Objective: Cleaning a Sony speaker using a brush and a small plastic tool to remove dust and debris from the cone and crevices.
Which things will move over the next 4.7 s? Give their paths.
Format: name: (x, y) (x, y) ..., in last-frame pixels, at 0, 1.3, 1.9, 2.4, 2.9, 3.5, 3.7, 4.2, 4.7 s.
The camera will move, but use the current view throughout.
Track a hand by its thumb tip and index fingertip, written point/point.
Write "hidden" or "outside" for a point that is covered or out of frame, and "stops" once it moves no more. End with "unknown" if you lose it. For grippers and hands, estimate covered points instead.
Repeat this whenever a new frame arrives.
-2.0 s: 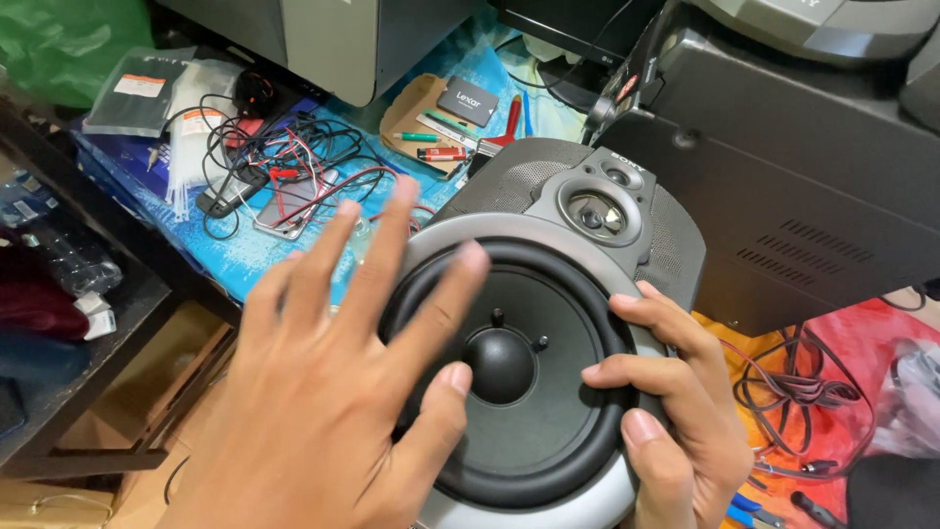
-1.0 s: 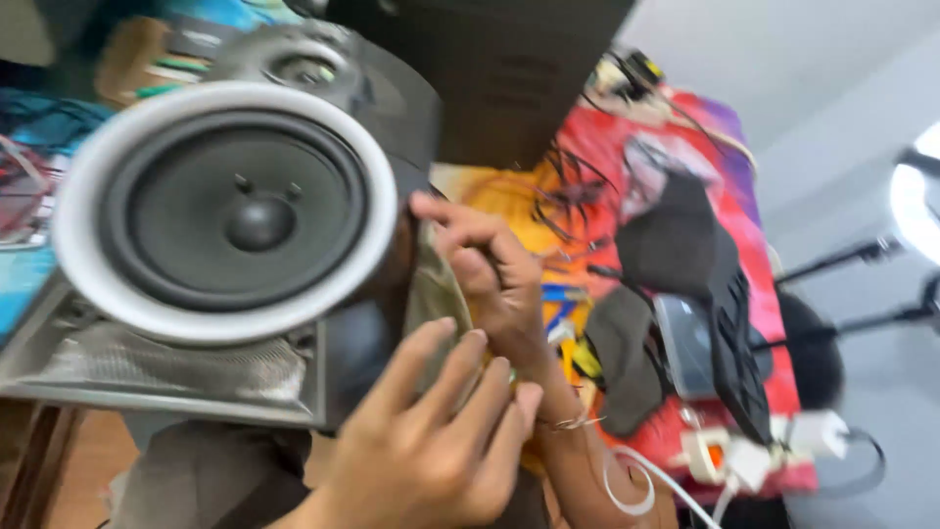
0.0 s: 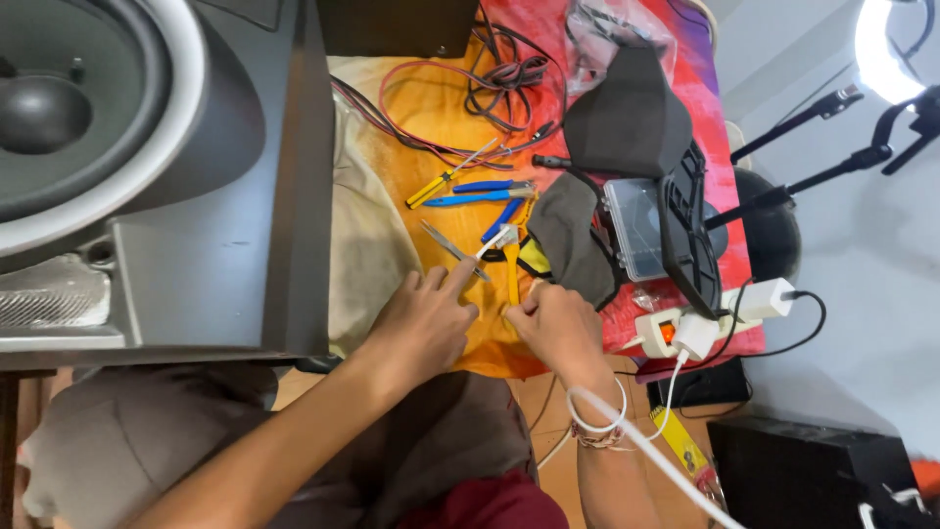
grey Sony speaker: (129, 176) (163, 162) (202, 164) (197, 169) (190, 166) (178, 165) stops
small yellow brush: (511, 270) outside outside outside outside outside outside outside outside
left hand: (454, 332)/(457, 321) outside outside outside outside outside outside outside outside
right hand: (516, 312)/(526, 314) outside outside unknown

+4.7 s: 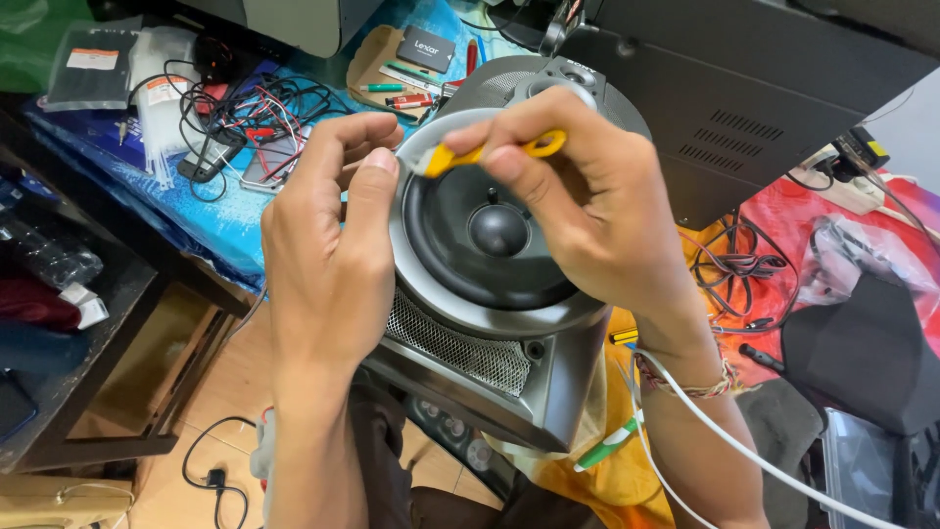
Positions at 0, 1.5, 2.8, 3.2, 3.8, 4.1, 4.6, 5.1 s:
small yellow brush: (482, 153) (569, 103) (612, 173) (572, 217) (575, 207) (513, 217) (508, 196) (485, 179)
left hand: (379, 160)/(398, 136) (486, 225)/(472, 146) (472, 169)/(478, 143) (448, 149)/(469, 134) (443, 151)/(469, 141) (407, 142)/(444, 114) (397, 141)/(440, 117) (397, 141)/(441, 121)
right hand: (492, 150)/(489, 154) (552, 91)/(564, 105) (526, 158)/(585, 202) (487, 191)/(553, 256) (543, 132)/(555, 220) (495, 155)/(488, 239) (506, 164)/(497, 202) (461, 201)/(458, 194)

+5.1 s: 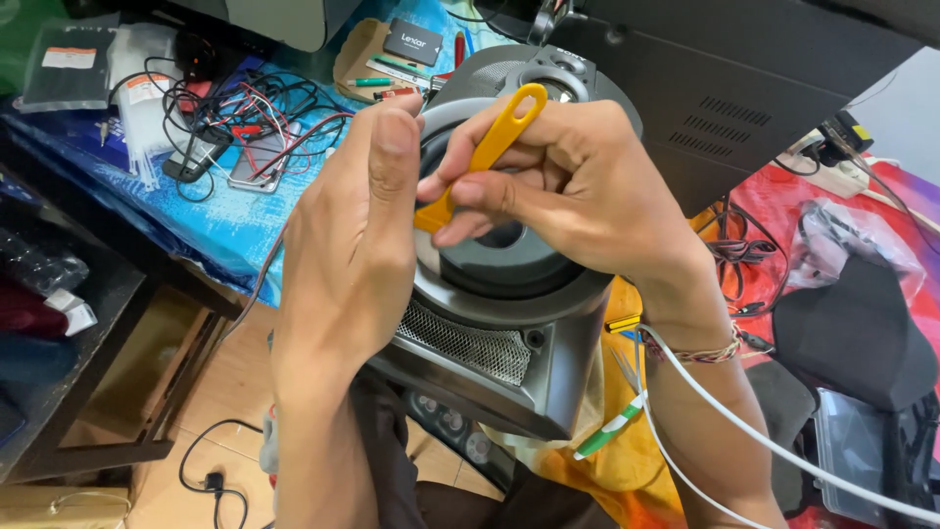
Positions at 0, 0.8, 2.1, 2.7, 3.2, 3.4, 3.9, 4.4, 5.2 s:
grey Sony speaker: (496, 250) (495, 249) (479, 256) (481, 269) (458, 282) (451, 285) (449, 288) (445, 293) (470, 282)
small yellow brush: (477, 165) (461, 129) (623, 81) (656, 203) (703, 159) (629, 201) (474, 222) (435, 143) (490, 84)
left hand: (388, 124)/(431, 108) (386, 125)/(439, 127) (400, 138)/(448, 160) (407, 141)/(409, 209) (386, 148)/(442, 171) (381, 145)/(444, 149) (384, 142)/(402, 220) (346, 143)/(448, 107) (383, 141)/(426, 146)
right hand: (455, 188)/(451, 181) (408, 168)/(435, 157) (577, 75)/(606, 88) (593, 234)/(609, 228) (657, 92)/(648, 213) (560, 176)/(586, 267) (400, 239)/(428, 283) (387, 190)/(392, 195) (446, 92)/(460, 121)

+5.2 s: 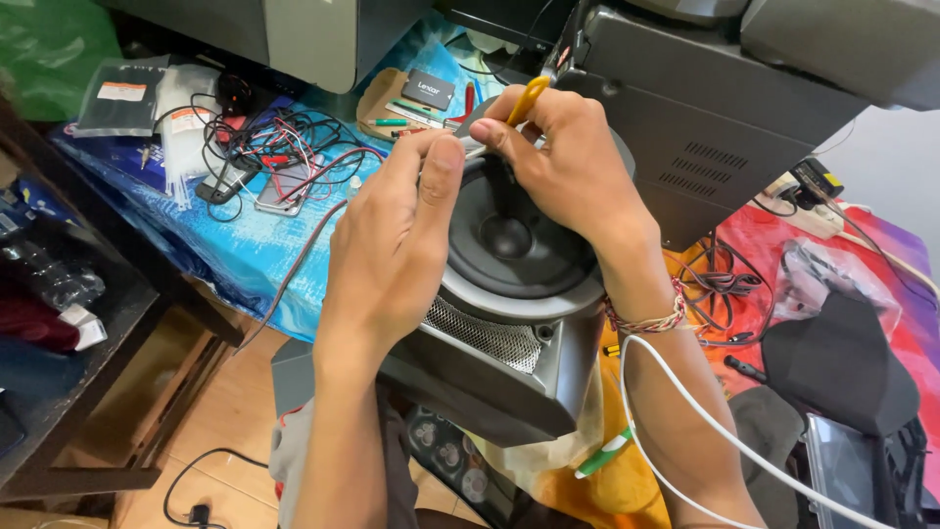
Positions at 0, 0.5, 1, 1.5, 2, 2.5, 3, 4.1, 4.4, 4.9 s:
grey Sony speaker: (499, 269) (496, 273) (495, 278) (495, 276) (498, 279) (494, 277) (495, 278) (493, 278) (492, 278) (483, 281)
small yellow brush: (514, 118) (591, 128) (609, 211) (528, 236) (478, 178) (495, 149) (565, 122) (521, 229) (493, 197) (495, 191)
left hand: (444, 147)/(464, 162) (438, 148)/(461, 175) (441, 153)/(464, 185) (444, 152)/(464, 184) (436, 151)/(480, 175) (435, 148)/(463, 175) (437, 151)/(451, 200) (448, 157)/(470, 170) stops
right hand: (478, 123)/(488, 147) (564, 142)/(565, 157) (549, 220)/(617, 264) (463, 259)/(528, 306) (445, 201)/(446, 237) (458, 165)/(447, 164) (548, 140)/(569, 156) (468, 258)/(534, 300) (464, 205)/(471, 250) (469, 232)/(464, 227)

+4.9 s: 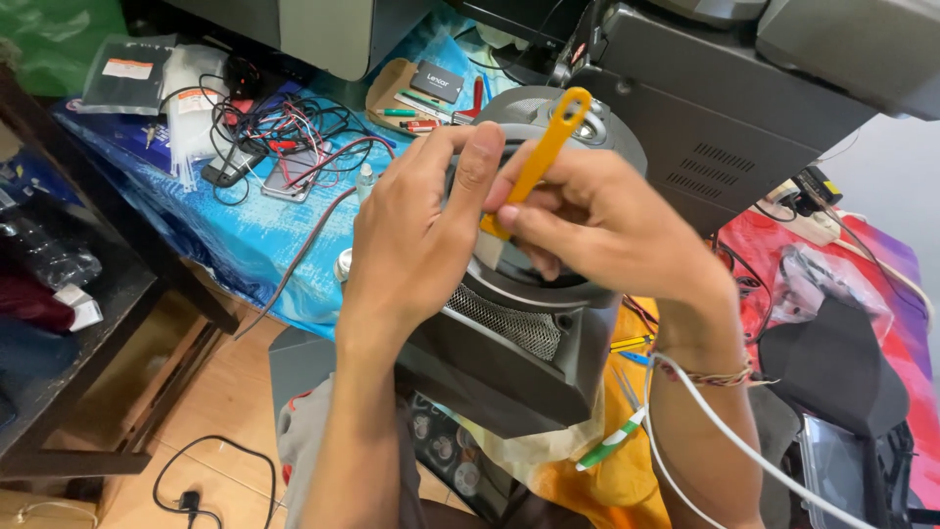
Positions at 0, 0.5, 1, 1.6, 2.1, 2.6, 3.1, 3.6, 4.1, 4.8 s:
small yellow brush: (529, 176) (520, 170) (517, 137) (531, 108) (610, 107) (612, 202) (548, 205) (528, 180) (524, 163) (533, 145)
left hand: (488, 139)/(500, 160) (486, 136)/(481, 127) (488, 137)/(496, 144) (486, 138)/(507, 144) (484, 139)/(495, 145) (488, 139)/(497, 155) (489, 141)/(497, 155) (497, 145)/(504, 153) (500, 149)/(503, 157) (504, 149)/(502, 162)
right hand: (501, 216)/(496, 211) (476, 204)/(486, 204) (474, 167)/(486, 177) (493, 131)/(528, 147) (564, 130)/(598, 146) (564, 223)/(632, 247) (501, 222)/(507, 271) (500, 172)/(521, 272) (495, 186)/(486, 205) (493, 165)/(507, 181)

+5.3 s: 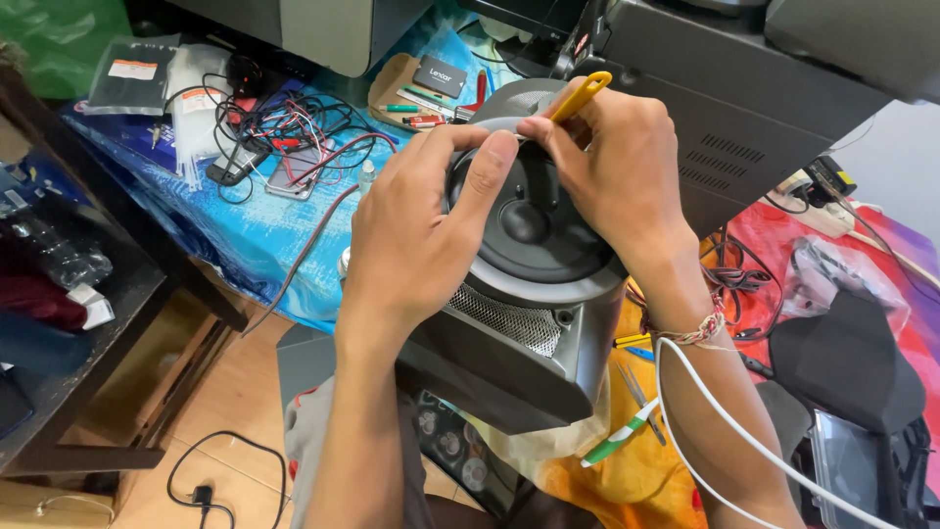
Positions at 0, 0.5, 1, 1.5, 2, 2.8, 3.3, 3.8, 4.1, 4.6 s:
small yellow brush: (561, 112) (616, 90) (603, 95) (598, 98) (604, 98) (652, 105) (641, 180) (669, 194) (639, 214) (614, 224)
left hand: (500, 146)/(500, 154) (503, 145)/(499, 155) (510, 152)/(497, 154) (519, 160)/(496, 149) (526, 165)/(496, 150) stops
right hand: (525, 119)/(548, 134) (590, 101)/(608, 120) (582, 108)/(568, 84) (581, 117)/(562, 111) (586, 119)/(569, 122) (632, 168)/(623, 101) (654, 155)/(616, 202) (692, 161)/(643, 220) (646, 198)/(611, 243) (617, 204)/(576, 221)

